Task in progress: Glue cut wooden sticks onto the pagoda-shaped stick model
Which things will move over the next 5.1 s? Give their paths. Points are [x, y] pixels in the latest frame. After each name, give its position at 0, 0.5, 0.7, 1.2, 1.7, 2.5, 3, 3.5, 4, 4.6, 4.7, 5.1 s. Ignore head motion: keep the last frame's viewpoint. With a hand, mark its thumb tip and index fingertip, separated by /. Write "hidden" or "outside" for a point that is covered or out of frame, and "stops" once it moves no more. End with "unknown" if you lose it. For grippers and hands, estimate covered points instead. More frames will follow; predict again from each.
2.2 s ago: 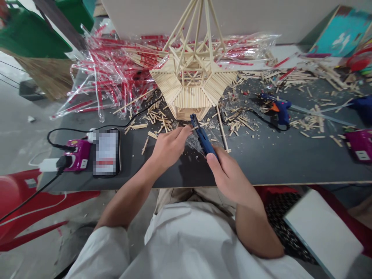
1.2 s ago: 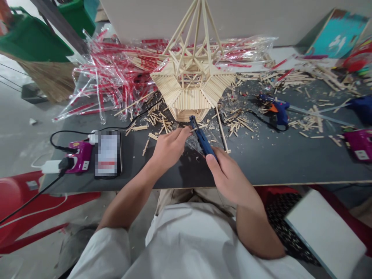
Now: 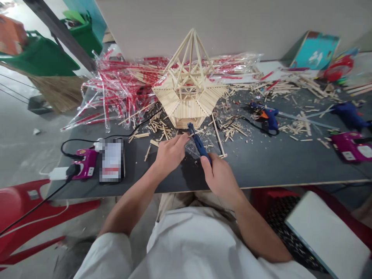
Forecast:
blue cutting pliers: [199, 145] [207, 148] [208, 150] [218, 149] [248, 155] [196, 170] stops
short wooden stick: [191, 136] [195, 139] [196, 141] [192, 136] [174, 117] [204, 105] [196, 85] [201, 82] [195, 84] [190, 88] [191, 87] [193, 84]
left hand: [186, 140]/[189, 137] [190, 144]/[193, 141] [192, 146]/[195, 143] [187, 142]/[191, 139] [171, 119]/[174, 115] [201, 105]/[194, 104] [194, 88]/[184, 93] [193, 86]/[194, 87] [192, 93]/[186, 87] [190, 93]/[184, 90] [190, 91]/[185, 90] [189, 88]/[185, 92]
right hand: [203, 157]/[203, 163] [211, 160]/[214, 167] [213, 162]/[218, 168] [228, 162]/[231, 168] [251, 163]/[260, 152] [202, 178]/[203, 156] [212, 182]/[196, 136] [225, 78]/[214, 68] [203, 81]/[200, 83] [201, 84]/[196, 86] [201, 84]/[196, 86] [201, 85]/[197, 81]

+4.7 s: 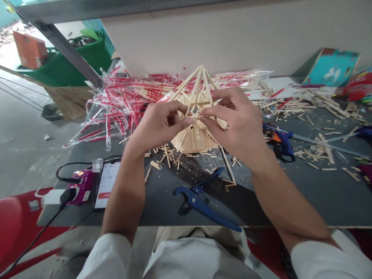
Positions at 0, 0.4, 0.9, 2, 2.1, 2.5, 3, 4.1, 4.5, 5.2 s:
blue cutting pliers: [198, 201] [198, 201] [198, 201] [202, 206] [200, 201] [204, 194] [220, 188] [214, 182] [213, 180] [212, 177]
short wooden stick: [194, 118] [197, 115] [199, 115] [211, 164] [207, 161] [197, 163] [206, 166] stops
left hand: [193, 122]/[188, 119] [192, 119]/[187, 120] [192, 120]/[187, 120] [206, 169]/[204, 173] [203, 168]/[201, 171] [194, 162]/[194, 160] [199, 170]/[200, 169] [202, 169]/[198, 170] stops
right hand: [206, 117]/[200, 116] [205, 117]/[201, 112] [209, 120]/[210, 115] [211, 222]/[206, 185] [210, 222]/[204, 183] [212, 203]/[210, 185] [229, 198]/[223, 203] [215, 198]/[211, 188] [216, 196]/[212, 197] [214, 191]/[212, 198]

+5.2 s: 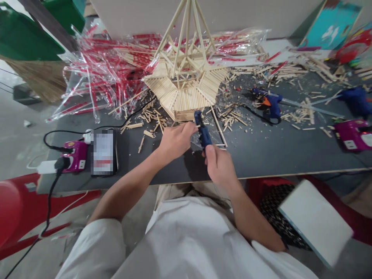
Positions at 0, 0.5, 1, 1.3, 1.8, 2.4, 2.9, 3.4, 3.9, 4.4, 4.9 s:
blue cutting pliers: [204, 135] [235, 136] [242, 141] [243, 141] [243, 141] [244, 142] [218, 159] [193, 161] stops
short wooden stick: [197, 127] [201, 129] hidden hidden hidden hidden [204, 134] [190, 104] [189, 70] [190, 66] [187, 61]
left hand: [196, 129]/[192, 134] [195, 131]/[197, 131] [195, 132]/[203, 127] [192, 133]/[202, 127] [192, 130]/[198, 127] [197, 133]/[202, 128] [204, 137]/[201, 135] [175, 111]/[185, 111] [182, 70]/[172, 82] [190, 70]/[177, 83] [176, 79]/[170, 56]
right hand: [207, 147]/[204, 157] [236, 149]/[232, 155] [239, 148]/[258, 140] [240, 148]/[260, 138] [240, 148]/[259, 137] [238, 148]/[259, 137] [219, 166]/[229, 146] [195, 169]/[194, 148] [197, 60]/[198, 61] [194, 64]/[192, 64] [201, 57]/[196, 63]

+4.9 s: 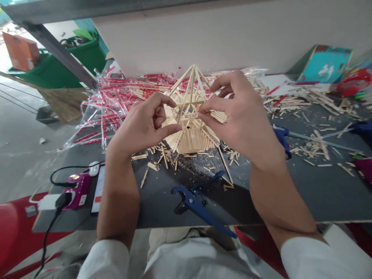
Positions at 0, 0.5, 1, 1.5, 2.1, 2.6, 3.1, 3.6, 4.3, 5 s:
blue cutting pliers: [195, 202] [195, 202] [195, 202] [195, 202] [195, 202] [195, 202] [195, 202] [200, 203] [214, 196] [222, 181]
short wooden stick: [191, 115] [189, 117] [191, 116] [193, 116] [195, 116] [193, 118] [212, 167] [192, 161] [185, 162] [198, 167]
left hand: [180, 129]/[175, 109] [187, 126]/[182, 119] [186, 121]/[182, 120] [186, 120]/[181, 120] [185, 121]/[181, 120] [184, 121]/[181, 111] [205, 172]/[200, 168] [185, 166]/[189, 163] [181, 161]/[183, 155] [186, 169]/[194, 167]
right hand: [204, 113]/[199, 117] [198, 116]/[196, 116] [198, 116]/[195, 117] [202, 120]/[202, 110] [201, 117]/[207, 109] [205, 118]/[200, 119] [225, 171]/[216, 172] [210, 233]/[203, 185] [222, 208]/[216, 189] [230, 193]/[230, 194]

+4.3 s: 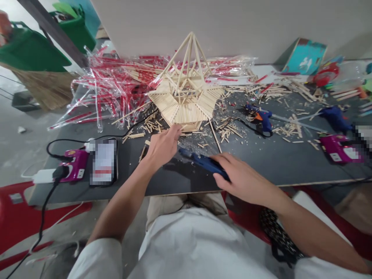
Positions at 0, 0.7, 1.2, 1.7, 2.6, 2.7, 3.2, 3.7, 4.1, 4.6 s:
blue cutting pliers: [207, 164] [214, 150] [210, 150] [209, 148] [206, 148] [206, 147] [207, 148] [205, 147] stops
short wooden stick: [182, 135] [194, 140] [193, 140] [193, 140] [192, 140] [192, 140] [192, 140] [191, 140] stops
left hand: [178, 133]/[180, 130] [183, 141]/[189, 140] [185, 141]/[189, 142] [182, 142]/[189, 142] [181, 143]/[187, 143] [180, 144]/[187, 144] [180, 145]/[185, 147] [179, 145]/[185, 147] stops
right hand: [214, 172]/[209, 159] [221, 157]/[221, 162] [217, 158]/[212, 156] [216, 157]/[210, 153] [212, 155]/[221, 163] [213, 154]/[220, 164] [214, 154]/[219, 165] [211, 153]/[218, 163] stops

